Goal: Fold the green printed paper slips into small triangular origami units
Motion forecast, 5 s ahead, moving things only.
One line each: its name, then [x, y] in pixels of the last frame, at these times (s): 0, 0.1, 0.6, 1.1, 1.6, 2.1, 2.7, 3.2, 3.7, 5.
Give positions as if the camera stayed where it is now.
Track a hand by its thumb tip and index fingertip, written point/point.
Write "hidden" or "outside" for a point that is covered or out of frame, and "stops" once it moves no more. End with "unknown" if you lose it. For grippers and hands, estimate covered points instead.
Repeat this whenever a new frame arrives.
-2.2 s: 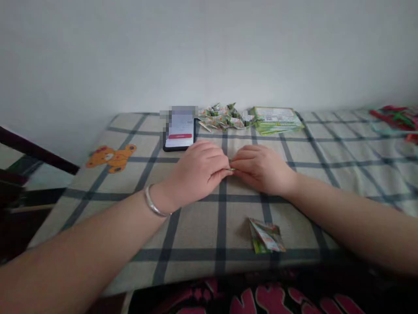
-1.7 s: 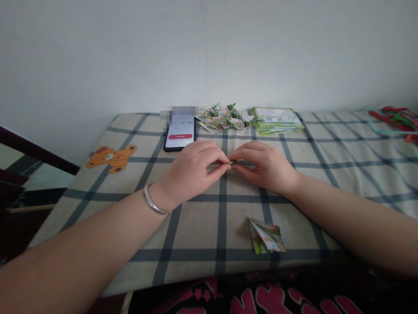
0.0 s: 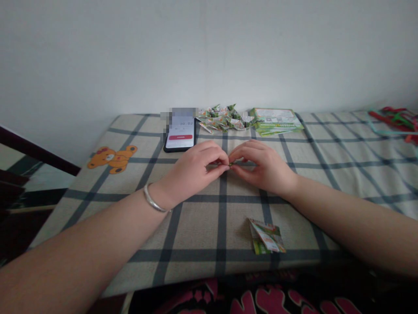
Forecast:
folded green paper origami unit: [231, 165] [230, 166] [230, 166] [228, 162] [227, 158] [228, 155] [229, 158] [231, 160] [233, 167] [229, 169]
left hand: [227, 165]/[226, 167] [227, 166]/[226, 167] [227, 167]/[225, 171] [222, 163]/[224, 164] [218, 162]/[223, 162] [219, 159]/[220, 156] [218, 158]/[220, 151] [223, 160]/[223, 155] [223, 167]/[227, 165] [223, 166]/[227, 169]
right hand: [234, 168]/[229, 165] [234, 167]/[229, 166] [236, 170]/[230, 169] [237, 166]/[232, 167] [235, 166]/[233, 164] [235, 161]/[239, 156] [243, 158]/[240, 152] [246, 159]/[234, 158] [235, 169]/[233, 164] [233, 167]/[230, 171]

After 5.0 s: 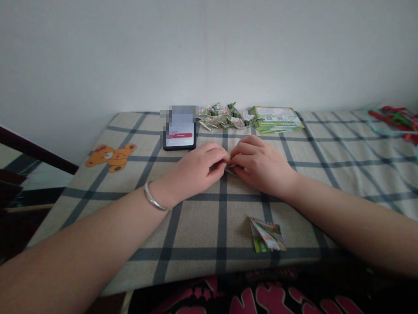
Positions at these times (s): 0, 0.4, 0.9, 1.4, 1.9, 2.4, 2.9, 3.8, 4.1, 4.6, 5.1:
left hand: [224, 163]/[227, 167] [226, 162]/[227, 165] [226, 162]/[228, 165] [225, 165]/[226, 168] [224, 165]/[226, 168] [223, 165]/[225, 167] [225, 169]/[223, 168] [222, 166]/[212, 169] [227, 168]/[216, 168] [225, 167]/[212, 167] [224, 168]/[212, 166]
right hand: [234, 165]/[231, 169] [232, 165]/[232, 168] [230, 167]/[228, 166] [236, 166]/[236, 166] [244, 163]/[247, 167] [248, 172]/[243, 169] [237, 171]/[236, 169] [235, 164]/[241, 167] [234, 167]/[241, 168] [232, 165]/[239, 166] [233, 167]/[237, 166]

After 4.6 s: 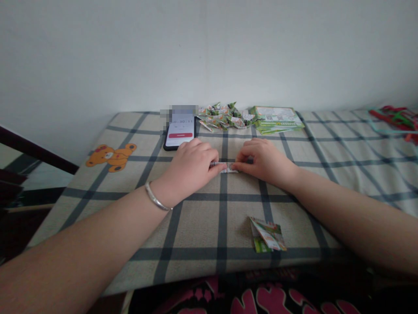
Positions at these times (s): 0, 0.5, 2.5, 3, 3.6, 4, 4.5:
left hand: [226, 167]/[212, 167] [224, 168]/[212, 166] [207, 172]/[210, 175] [206, 171]/[208, 175] [207, 169]/[207, 173] [217, 169]/[214, 165] [220, 168]/[216, 167]
right hand: [233, 165]/[239, 166] [234, 166]/[237, 166] [247, 173]/[247, 179] [256, 165]/[257, 174] [247, 167]/[255, 170] [240, 171]/[250, 165] [239, 169]/[242, 159]

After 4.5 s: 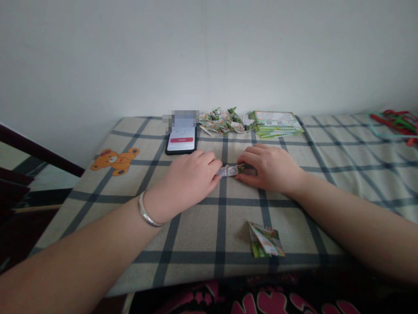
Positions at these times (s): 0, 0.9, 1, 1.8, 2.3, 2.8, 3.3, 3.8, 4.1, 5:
folded green paper origami unit: [229, 170] [226, 167] [226, 167] [236, 152] [240, 133] [236, 126] stops
green printed paper slip: [276, 120] [276, 120] [276, 120] [276, 120] [276, 120] [276, 120] [276, 120] [275, 119] [275, 120] [266, 149]
left hand: [219, 174]/[215, 173] [216, 171]/[218, 166] [217, 171]/[219, 165] [218, 169]/[224, 147] [220, 170]/[227, 155] [221, 169]/[226, 158] stops
right hand: [237, 175]/[240, 165] [237, 173]/[235, 173] [237, 173]/[234, 172] [245, 157]/[242, 158] [254, 143]/[245, 143] [249, 138]/[240, 136] [265, 128]/[262, 122] [266, 127]/[265, 127] [269, 125]/[266, 127] [269, 159]/[269, 163]

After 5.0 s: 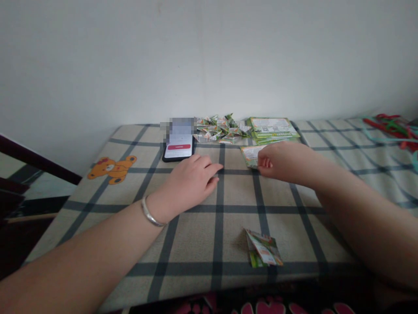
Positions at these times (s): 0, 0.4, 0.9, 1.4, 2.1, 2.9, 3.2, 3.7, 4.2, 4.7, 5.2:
green printed paper slip: [261, 156] [240, 162] [238, 166] [240, 166] [239, 166] [232, 167] [230, 169] [234, 173] [233, 176] [232, 174] [233, 171]
left hand: [216, 178]/[221, 168] [217, 178]/[221, 168] [222, 182]/[222, 179] [223, 183]/[224, 178] [222, 181]/[225, 172] [224, 183]/[218, 184] [227, 187]/[218, 187] [226, 182]/[221, 186] [227, 184]/[219, 191] [219, 178]/[225, 166] [223, 180]/[229, 171]
right hand: [263, 166]/[264, 170] [240, 181]/[239, 185] [232, 185]/[232, 186] [233, 184]/[233, 186] [239, 179]/[238, 182] [236, 184]/[232, 184] [237, 187]/[232, 189] [247, 180]/[243, 178] [240, 184]/[242, 187] [239, 169]/[242, 170] [239, 164]/[243, 165]

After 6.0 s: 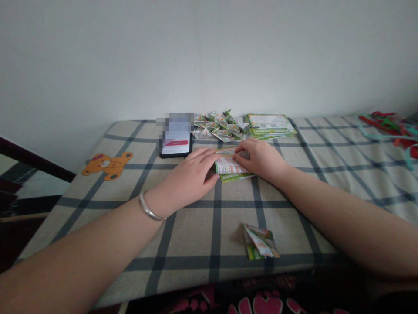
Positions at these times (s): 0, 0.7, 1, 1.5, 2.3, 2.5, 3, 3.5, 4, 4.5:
green printed paper slip: [231, 164] [231, 169] [231, 170] [231, 171] [229, 172] [229, 172] [230, 174] [231, 178] [230, 174] [223, 169]
left hand: [217, 174]/[223, 157] [222, 172]/[220, 164] [218, 172]/[217, 161] [219, 173]/[214, 162] [218, 174]/[212, 162] [218, 174]/[212, 164] [216, 174]/[215, 165] [216, 170]/[222, 160] [217, 166]/[223, 159] [209, 155]/[216, 152]
right hand: [235, 156]/[237, 155] [235, 161]/[238, 161] [231, 163]/[237, 160] [229, 167]/[235, 159] [224, 173]/[231, 160] [224, 174]/[230, 160] [227, 172]/[230, 162] [229, 167]/[230, 160] [230, 163]/[236, 160] [230, 164]/[239, 156]

